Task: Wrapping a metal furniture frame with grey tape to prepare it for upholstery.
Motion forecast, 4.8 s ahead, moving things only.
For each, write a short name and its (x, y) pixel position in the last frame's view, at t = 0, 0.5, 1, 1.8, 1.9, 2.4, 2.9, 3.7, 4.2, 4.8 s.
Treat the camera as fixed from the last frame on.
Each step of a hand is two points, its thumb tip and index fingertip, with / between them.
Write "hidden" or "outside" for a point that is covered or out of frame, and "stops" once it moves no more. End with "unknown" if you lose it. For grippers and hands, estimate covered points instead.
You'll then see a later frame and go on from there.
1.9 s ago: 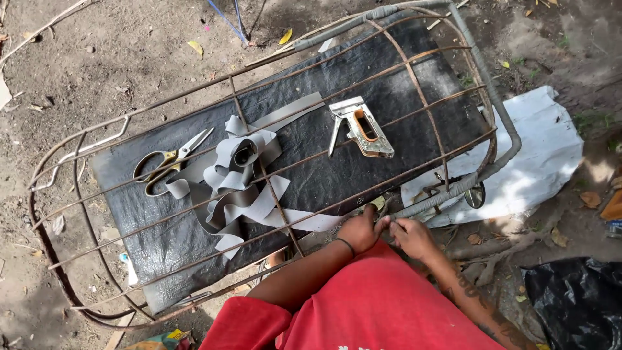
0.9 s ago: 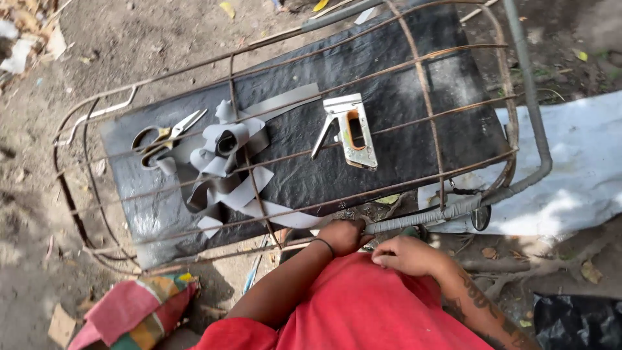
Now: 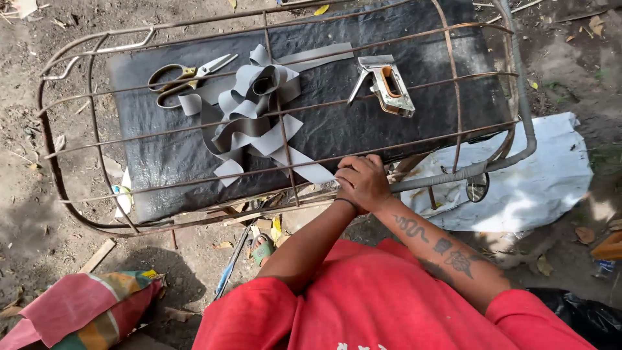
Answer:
long grey tape strip: (303, 164) (433, 215) (486, 241) (395, 198) (393, 196) (398, 192) (395, 210) (388, 181) (384, 176) (389, 176)
left hand: (358, 168)/(362, 162) (372, 177)/(363, 174) (390, 198)/(376, 194) (387, 197)/(381, 185) (389, 196)/(382, 185) (392, 199)/(385, 185) (388, 198)/(385, 188) (386, 198)/(386, 187) (396, 180)/(380, 192) (390, 181)/(379, 196)
right hand: (339, 181)/(339, 172) (570, 290)/(571, 276) unknown

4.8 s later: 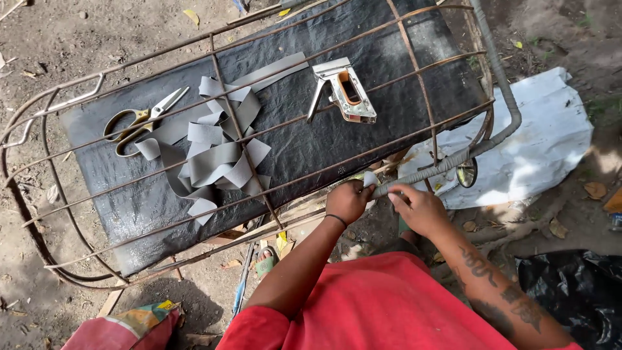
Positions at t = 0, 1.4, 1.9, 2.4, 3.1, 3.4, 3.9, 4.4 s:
long grey tape strip: (370, 180) (473, 242) (381, 194) (370, 242) (368, 215) (367, 202) (366, 179) (358, 220)
left hand: (372, 185)/(363, 201) (373, 200)/(371, 194) (368, 201)/(370, 194) (368, 201)/(368, 193) (368, 180)/(354, 201) (364, 196)/(358, 197) (374, 188)/(357, 200) (332, 270)/(333, 278)
right hand: (391, 193)/(389, 188) (589, 242)/outside (384, 187)/(389, 182) (379, 211)/(373, 215) (348, 197)/(346, 202) (354, 213)/(357, 219) (393, 169)/(361, 197) (369, 189)/(361, 197)

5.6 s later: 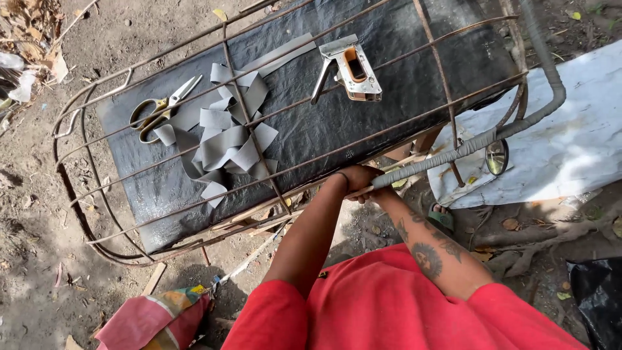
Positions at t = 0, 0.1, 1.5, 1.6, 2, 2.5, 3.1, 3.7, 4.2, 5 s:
long grey tape strip: hidden hidden (417, 281) (400, 243) (372, 190) (371, 163) (389, 249) (371, 172) (367, 168) (381, 222)
left hand: (380, 182)/(370, 191) (376, 184)/(371, 186) (371, 192)/(367, 193) (371, 177)/(360, 186) (373, 176)/(361, 200) (375, 174)/(365, 182) (354, 196)/(352, 196) (360, 188)/(361, 185) (367, 183)/(363, 180) (359, 181)/(347, 182)
right hand: (366, 177)/(362, 188) (370, 179)/(365, 189) (383, 192)/(383, 204) (388, 195)/(388, 213) (369, 189)/(372, 196) (369, 198)/(366, 211) (379, 185)/(381, 203) (368, 187)/(366, 190) (374, 198)/(361, 212) (374, 193)/(374, 205)

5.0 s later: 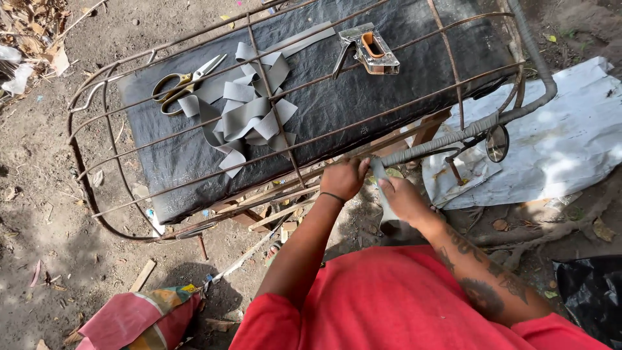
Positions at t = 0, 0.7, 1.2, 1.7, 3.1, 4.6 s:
long grey tape strip: (387, 206) (367, 174) (384, 221) (369, 215) (355, 154) (375, 229)
left hand: (370, 163)/(357, 167) (372, 164)/(363, 177) (390, 220)/(393, 235) (365, 164)/(356, 186) (359, 162)/(349, 175) (369, 223)/(362, 223)
right hand: (381, 178)/(380, 191) (361, 193)/(360, 197) (368, 174)/(360, 183) (352, 183)/(357, 189) (368, 188)/(364, 186) (356, 176)/(351, 190)

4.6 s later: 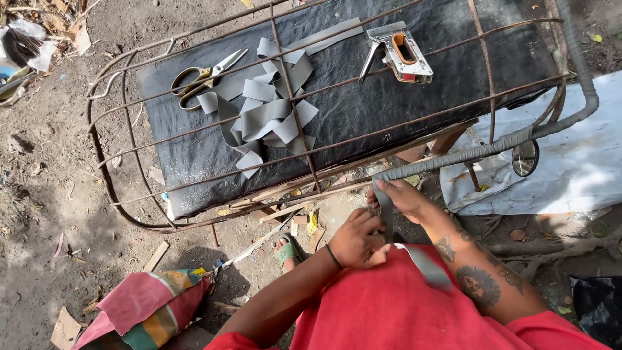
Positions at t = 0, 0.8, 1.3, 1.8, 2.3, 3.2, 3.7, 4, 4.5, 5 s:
long grey tape strip: (394, 238) (371, 162) (408, 233) (361, 176) (392, 222) (366, 177) (355, 221) (365, 180) (366, 195) (367, 184)
left hand: (389, 235)/(381, 233) (374, 171)/(363, 183) (373, 192)/(367, 188) (371, 175)/(362, 191) (372, 204)/(369, 200) (367, 200)/(363, 198) (367, 173)/(363, 180) (363, 174)/(362, 175) (362, 199)/(362, 198) (368, 179)/(363, 193)
right hand: (376, 181)/(369, 194) (367, 193)/(367, 200) (374, 190)/(377, 214) (360, 180)/(363, 179) (372, 184)/(369, 196) (373, 171)/(362, 195) (356, 210)/(355, 221) (372, 201)/(372, 199) (365, 181)/(358, 194) (364, 188)/(370, 197)

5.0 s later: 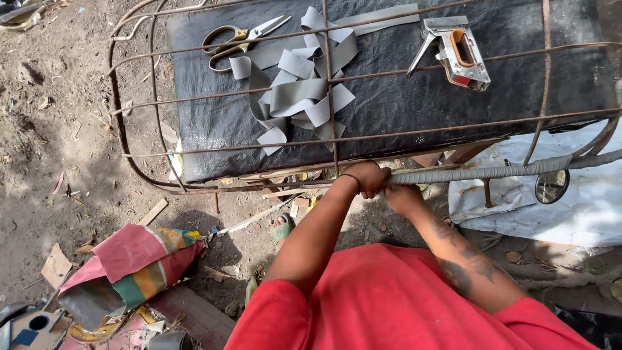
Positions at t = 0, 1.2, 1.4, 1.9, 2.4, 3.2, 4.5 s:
long grey tape strip: (388, 181) (384, 175) (382, 178) (386, 177) (381, 191) (366, 169) (371, 185)
left hand: (392, 176)/(382, 189) (382, 180)/(370, 172) (373, 171)/(372, 168) (375, 191)/(378, 177) (356, 180)/(349, 173) (365, 171)/(356, 174) (366, 186)/(355, 177)
right hand: (383, 184)/(386, 194) (372, 180)/(371, 191) (364, 173)/(359, 183) (389, 172)/(377, 185) (381, 195)/(381, 218) (359, 176)/(359, 162) (368, 188)/(366, 201)

